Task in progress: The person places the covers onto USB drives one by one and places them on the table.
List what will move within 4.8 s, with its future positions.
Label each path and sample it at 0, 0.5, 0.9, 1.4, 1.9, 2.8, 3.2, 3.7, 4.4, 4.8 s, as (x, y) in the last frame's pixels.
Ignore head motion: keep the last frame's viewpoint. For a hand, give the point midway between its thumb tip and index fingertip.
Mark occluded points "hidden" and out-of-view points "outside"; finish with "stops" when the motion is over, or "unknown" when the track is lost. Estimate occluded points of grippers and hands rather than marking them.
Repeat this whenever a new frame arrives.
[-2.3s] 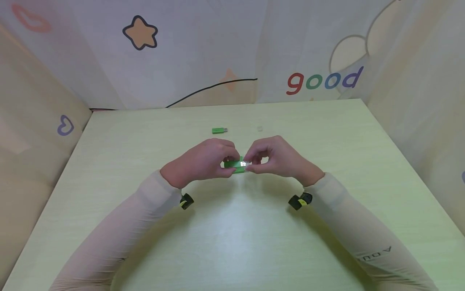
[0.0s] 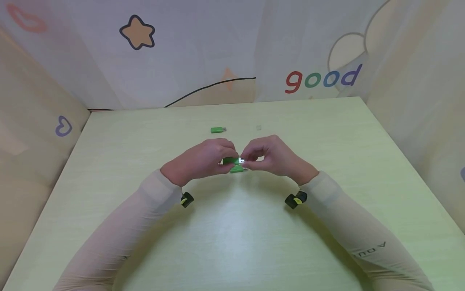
green USB drive: (232, 161) (233, 148) stops
clear plastic USB cap: (243, 161) (243, 148) stops
left hand: (235, 165) (236, 152) (235, 149) (235, 150) (235, 150) (228, 131) (221, 130) (222, 132) (220, 133) (220, 138)
right hand: (243, 163) (243, 151) (242, 149) (243, 150) (243, 150) (252, 129) (258, 127) (258, 129) (260, 132) (257, 135)

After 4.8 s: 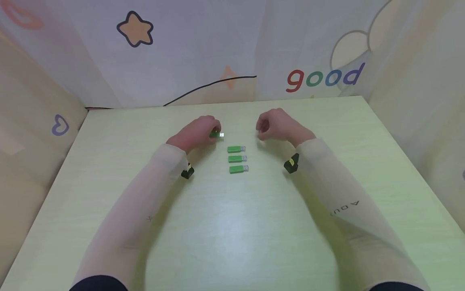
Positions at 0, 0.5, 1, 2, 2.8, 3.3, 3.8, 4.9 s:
green USB drive: (217, 135) (221, 147) (224, 155) (228, 159) (229, 160) (229, 160) (229, 158) (233, 138)
clear plastic USB cap: (257, 133) (251, 145) (247, 154) (244, 159) (242, 160) (240, 160) (240, 157) (242, 138)
left hand: (219, 138) (225, 149) (226, 158) (230, 162) (231, 162) (231, 163) (233, 161) (233, 141)
right hand: (258, 135) (251, 147) (247, 157) (243, 163) (241, 162) (240, 162) (239, 161) (240, 141)

